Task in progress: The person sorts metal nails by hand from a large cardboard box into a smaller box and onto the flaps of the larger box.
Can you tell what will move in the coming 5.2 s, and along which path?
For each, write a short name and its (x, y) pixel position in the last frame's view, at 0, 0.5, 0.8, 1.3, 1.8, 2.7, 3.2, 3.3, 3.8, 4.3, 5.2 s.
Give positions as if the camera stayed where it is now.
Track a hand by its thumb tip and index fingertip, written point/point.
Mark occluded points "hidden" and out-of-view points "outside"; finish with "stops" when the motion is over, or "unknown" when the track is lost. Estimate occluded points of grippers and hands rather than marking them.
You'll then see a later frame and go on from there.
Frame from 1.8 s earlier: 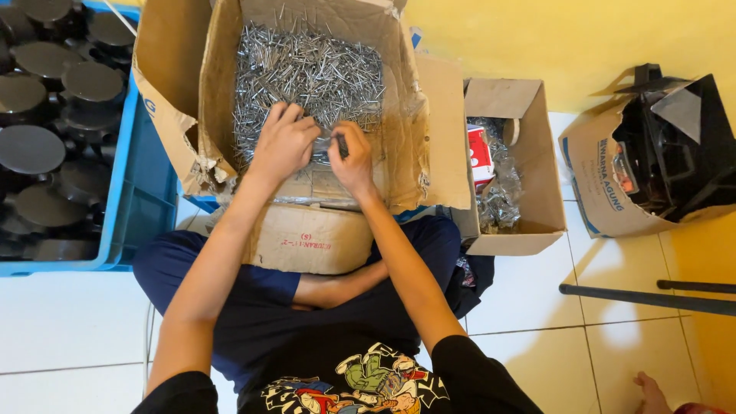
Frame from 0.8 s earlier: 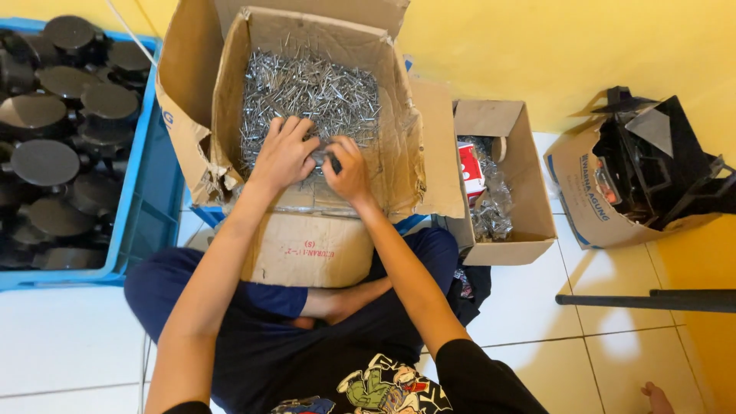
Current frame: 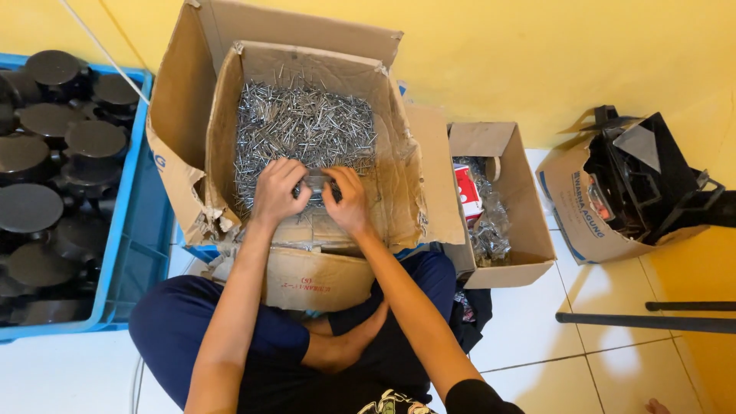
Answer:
right hand: (326, 183)/(321, 174) (327, 173)/(323, 169) (341, 149)/(339, 141) (313, 120)/(318, 119) (324, 125)/(325, 122) (326, 179)/(320, 167) (322, 178)/(316, 185) (320, 180)/(316, 188) (316, 178)/(316, 189) (314, 179)/(315, 187) (333, 172)/(331, 162)

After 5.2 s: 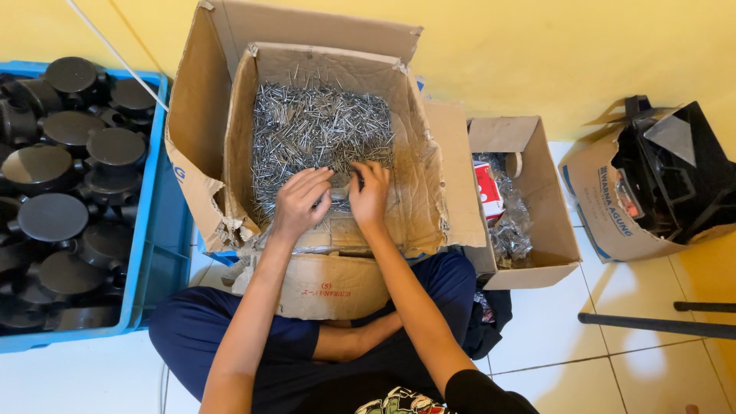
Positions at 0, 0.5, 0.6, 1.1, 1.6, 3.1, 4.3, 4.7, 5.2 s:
right hand: (354, 177)/(351, 167) (347, 178)/(342, 169) (349, 178)/(343, 168) (347, 177)/(346, 168) (342, 178)/(339, 168) (335, 180)/(337, 173) (336, 179)/(335, 174) (337, 177)/(335, 174) (358, 174)/(360, 171)

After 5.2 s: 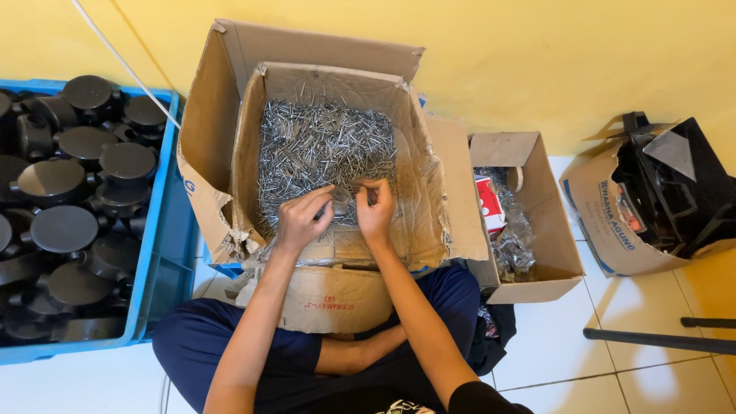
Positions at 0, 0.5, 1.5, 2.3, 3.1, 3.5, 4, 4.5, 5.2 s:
right hand: (361, 187)/(363, 185) (355, 183)/(356, 179) (358, 188)/(355, 183) (343, 199)/(338, 198) (331, 209)/(333, 215) (332, 203)/(333, 211) (340, 203)/(338, 210) (353, 197)/(340, 196) (353, 187)/(354, 176)

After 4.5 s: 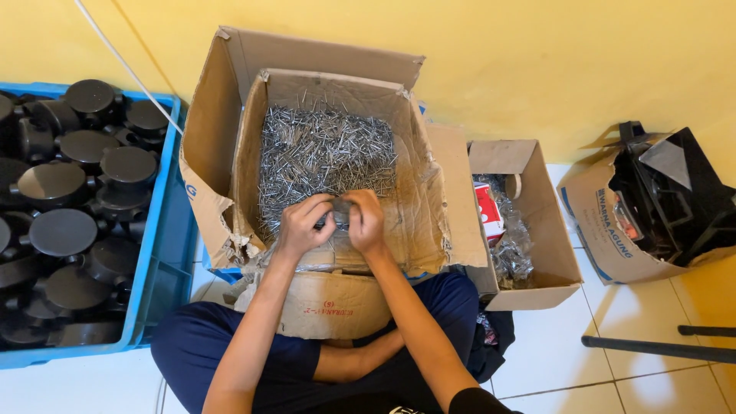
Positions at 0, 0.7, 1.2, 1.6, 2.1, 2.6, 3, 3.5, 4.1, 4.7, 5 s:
right hand: (354, 203)/(341, 202) (354, 194)/(355, 183) (354, 194)/(353, 185) (355, 196)/(350, 190) (359, 195)/(357, 186) (354, 191)/(350, 186) (349, 192)/(347, 184) (352, 197)/(349, 190) (357, 197)/(347, 187) (355, 195)/(352, 189) (354, 196)/(358, 186)

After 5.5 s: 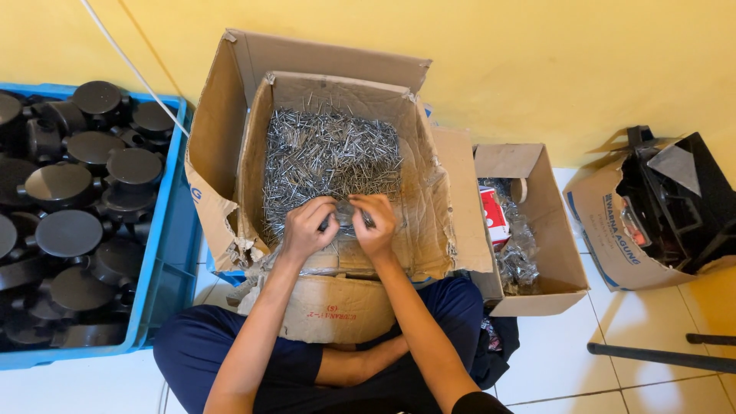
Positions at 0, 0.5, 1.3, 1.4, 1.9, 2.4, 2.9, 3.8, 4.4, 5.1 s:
right hand: (357, 204)/(349, 203) (345, 214)/(338, 211) (336, 217)/(341, 226) (338, 215)/(340, 223) (338, 212)/(338, 219) (369, 193)/(360, 193) (355, 199)/(354, 194) (362, 199)/(359, 191) (364, 200)/(364, 191) (360, 194)/(355, 187)

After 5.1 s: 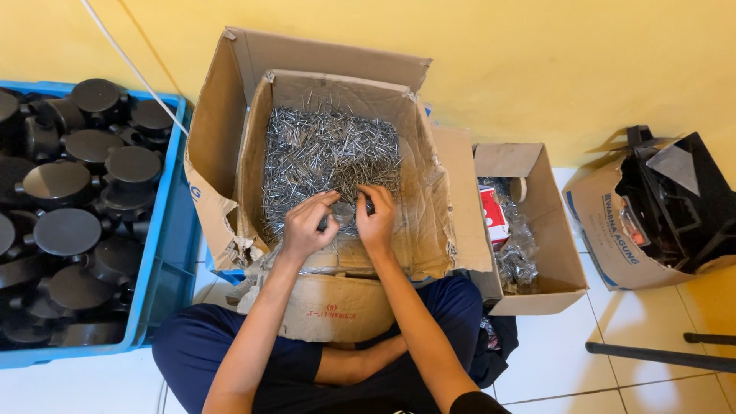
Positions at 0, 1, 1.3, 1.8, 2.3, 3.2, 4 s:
bunch of metal nails: (339, 215) (337, 219) (336, 218) (336, 218) (336, 218) (339, 215) (335, 184)
left hand: (330, 213)/(330, 216) (331, 213)/(330, 217) (334, 214)/(331, 218) (334, 215)/(331, 219) (335, 215)/(332, 218) (331, 211)/(332, 213) (328, 176)/(335, 172)
right hand: (360, 194)/(356, 187) (342, 216)/(339, 219) (338, 221)/(338, 224) (338, 218)/(339, 227) (342, 218)/(341, 228) (350, 202)/(346, 217) (337, 175)/(341, 182)

